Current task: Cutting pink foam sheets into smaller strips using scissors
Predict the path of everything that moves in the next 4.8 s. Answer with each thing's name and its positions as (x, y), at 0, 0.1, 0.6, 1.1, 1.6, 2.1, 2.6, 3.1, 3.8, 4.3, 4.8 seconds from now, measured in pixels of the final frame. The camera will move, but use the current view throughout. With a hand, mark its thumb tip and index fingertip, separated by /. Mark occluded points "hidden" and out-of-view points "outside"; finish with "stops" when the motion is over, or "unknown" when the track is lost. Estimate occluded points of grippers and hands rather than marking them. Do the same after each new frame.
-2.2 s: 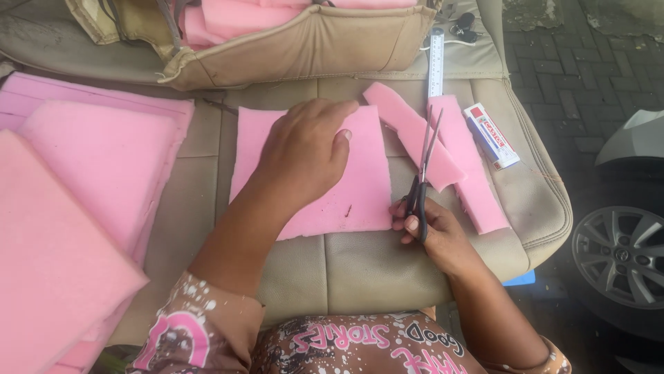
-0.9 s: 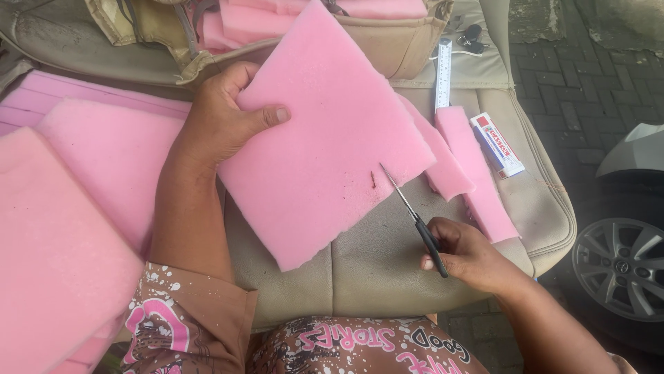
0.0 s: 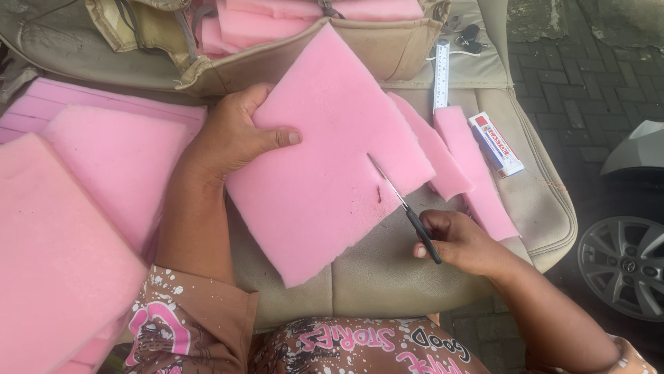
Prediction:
black-handled scissors: (407, 209) (408, 209) (407, 204) (397, 200) (393, 198) (391, 199) (410, 213) (394, 195) (396, 197) (399, 204) (396, 191)
square pink foam sheet: (324, 158) (324, 160) (330, 169) (330, 178) (330, 185) (332, 187) (330, 190) (331, 186) (339, 183) (347, 190) (338, 186)
left hand: (307, 140)/(294, 106) (308, 141)/(296, 107) (317, 149)/(306, 115) (324, 160)/(314, 131) (326, 166)/(318, 135) (319, 137)/(308, 127) (322, 141)/(313, 135) (329, 144)/(317, 140) (322, 137)/(313, 123) (341, 149)/(342, 102) (326, 147)/(325, 87)
right hand: (411, 248)/(424, 247) (413, 248)/(428, 249) (416, 242)/(430, 242) (404, 238)/(415, 239) (402, 234)/(408, 235) (398, 234)/(410, 238) (427, 249)/(441, 258) (407, 228)/(420, 235) (405, 233)/(410, 237) (404, 237)/(410, 240) (405, 228)/(418, 228)

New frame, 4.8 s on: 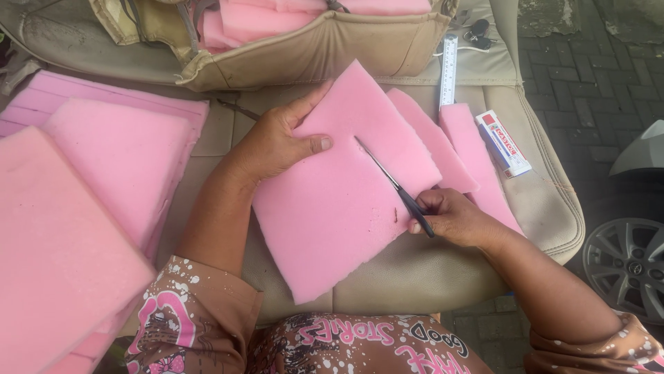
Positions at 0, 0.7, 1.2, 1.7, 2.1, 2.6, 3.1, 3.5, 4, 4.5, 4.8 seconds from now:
black-handled scissors: (399, 189) (391, 200) (391, 190) (391, 183) (384, 185) (381, 184) (380, 184) (426, 163) (400, 219) (372, 223) (372, 228)
square pink foam sheet: (340, 184) (340, 209) (340, 211) (340, 222) (329, 234) (325, 239) (322, 244) (331, 153) (332, 83) (363, 90) (364, 93)
pink foam strip: hidden hidden hidden (404, 141) (406, 149) (403, 147) (413, 181) stops
left hand: (329, 144)/(329, 82) (347, 169)/(358, 108) (346, 147)/(343, 140) (349, 145)/(353, 147) (349, 155)/(357, 157) (349, 156)/(355, 161) (347, 161)/(355, 163) (287, 106)/(280, 89) (253, 70)/(241, 64) (281, 81)/(258, 69) (281, 82)/(258, 66)
right hand: (408, 227)/(421, 227) (394, 233)/(404, 233) (394, 228)/(402, 229) (400, 223)/(409, 226) (392, 226)/(400, 229) (389, 224)/(398, 224) (389, 222)/(400, 225) (422, 198)/(403, 201) (403, 267)/(393, 256) (377, 267)/(378, 255) (377, 274)/(369, 257)

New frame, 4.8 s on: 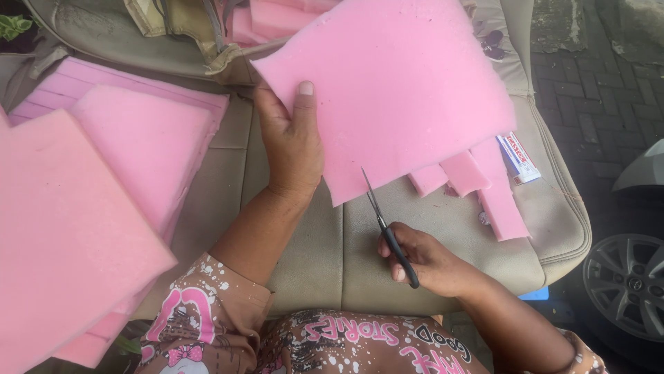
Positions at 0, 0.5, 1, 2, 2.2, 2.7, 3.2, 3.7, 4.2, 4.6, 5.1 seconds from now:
black-handled scissors: (384, 226) (386, 211) (385, 212) (385, 196) (372, 201) (375, 202) (372, 197) (372, 189) (366, 197) (370, 200) (373, 190)
square pink foam sheet: (387, 93) (401, 89) (397, 103) (412, 113) (390, 123) (416, 133) (408, 138) (405, 137) (402, 147) (419, 147) (436, 144)
pink foam strip with pointed corners: hidden hidden hidden hidden hidden hidden hidden (347, 182) (346, 188) (354, 195) (356, 197)
left hand: (309, 79)/(287, 64) (332, 91)/(320, 80) (358, 127)/(333, 112) (367, 142)/(354, 129) (342, 110)/(337, 104) (343, 115)/(346, 120) (334, 127)/(346, 135) (341, 111)/(343, 112) (318, 110)/(323, 122) (325, 114)/(330, 131) (339, 130)/(341, 148)
right hand: (388, 271)/(380, 255) (380, 250)/(386, 251) (379, 254)/(381, 255) (377, 233)/(386, 241) (368, 239)/(379, 245) (371, 246)/(376, 243) (370, 241)/(378, 242) (368, 225)/(383, 233) (372, 236)/(376, 243) (371, 239)/(372, 243) (371, 229)/(383, 232)

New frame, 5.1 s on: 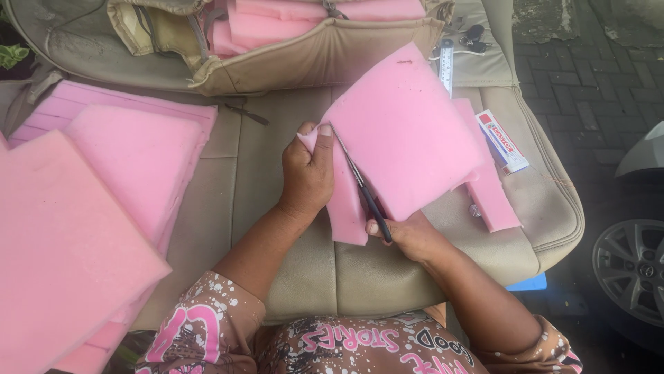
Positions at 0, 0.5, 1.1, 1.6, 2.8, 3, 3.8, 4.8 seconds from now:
black-handled scissors: (362, 186) (362, 182) (360, 186) (374, 259) (430, 200) (416, 201) (404, 199) (391, 200)
square pink foam sheet: (403, 131) (406, 129) (412, 107) (412, 107) (319, 131) (317, 138) (315, 160) (322, 179)
pink foam strip with pointed corners: (342, 192) (329, 198) (305, 203) (359, 146) (418, 150) stops
left hand: (322, 129)/(326, 146) (328, 136)/(331, 151) (337, 158)/(336, 168) (325, 107)/(316, 91) (285, 111)/(277, 53) (287, 120)/(280, 62) (295, 139)/(296, 87) (314, 158)/(321, 106)
right hand: (362, 224)/(375, 227) (366, 221)/(378, 222) (360, 225)/(375, 232) (393, 297)/(403, 271) (429, 244)/(435, 237) (421, 242)/(443, 232) (417, 235)/(427, 230) (400, 233)/(413, 233)

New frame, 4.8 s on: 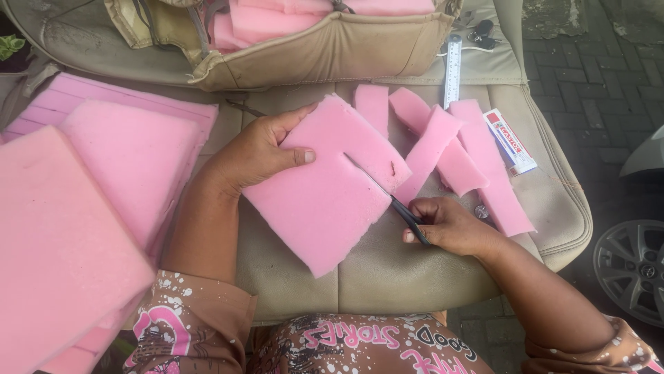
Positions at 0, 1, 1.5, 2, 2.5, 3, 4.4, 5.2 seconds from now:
black-handled scissors: (394, 202) (388, 196) (405, 211) (394, 194) (381, 187) (381, 183) (389, 192) (374, 188)
square pink foam sheet: (325, 185) (336, 198) (336, 198) (337, 193) (337, 201) (340, 210) (349, 219) (361, 261)
pink foam strip with dark mark: hidden hidden (380, 148) (381, 145) (378, 150) (382, 152) (395, 157) (406, 159)
left hand: (316, 159)/(324, 106) (327, 169)/(340, 116) (329, 157)/(334, 120) (327, 144)/(322, 135) (333, 154)/(329, 146) (343, 158)/(339, 158) (353, 161)/(354, 162) (380, 175)/(391, 186)
right hand: (403, 236)/(416, 235) (393, 228)/(403, 229) (395, 224)/(407, 225) (394, 222)/(397, 223) (388, 221)/(392, 221) (392, 220)/(403, 217) (398, 228)/(411, 235) (390, 224)/(391, 218)

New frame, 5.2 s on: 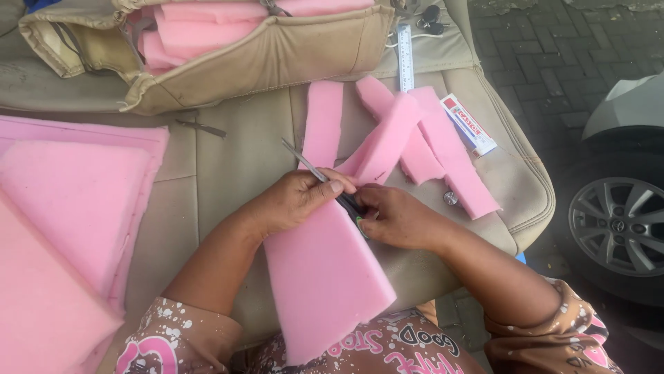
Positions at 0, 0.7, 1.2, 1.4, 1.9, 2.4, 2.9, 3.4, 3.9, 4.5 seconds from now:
black-handled scissors: (338, 193) (327, 215) (259, 202) (259, 204) (235, 144) (293, 152) (291, 159) (392, 120) (381, 124) (358, 184)
square pink foam sheet: (325, 275) (281, 307) (214, 302) (216, 313) (283, 243) (332, 237) (322, 256) (311, 174) (292, 124) (253, 96)
tapered pink foam strip: (409, 140) (332, 124) (288, 145) (288, 145) (288, 145) (288, 145) (288, 145) (288, 145) hidden hidden
long pink foam strip: (453, 154) (453, 154) (434, 130) (311, 162) (235, 147) stops
pink foam strip: (323, 125) (228, 152) (148, 146) stops
pink foam strip with pointed corners: (392, 133) (288, 159) (229, 159) (229, 159) (229, 159) (229, 159) (229, 159) hidden hidden hidden
pink foam strip with dark mark: (363, 161) (266, 187) hidden hidden hidden (170, 205) stops
left hand: (339, 180)/(353, 189) (346, 228)/(345, 245) (262, 196)/(292, 209) (265, 206)/(298, 219) (229, 134)/(262, 131) (306, 153)/(318, 154) (309, 161)/(320, 172) (235, 115)/(250, 122) (279, 136)/(266, 122) (241, 118)/(219, 104)
right hand: (360, 226)/(361, 220) (331, 206)/(320, 153) (433, 163)/(450, 129) (317, 170)/(317, 136) (356, 127)/(346, 131) (328, 169)/(315, 172) (317, 208)/(305, 186) (389, 173)/(378, 170) (360, 161)/(370, 152) (357, 223)/(363, 217)

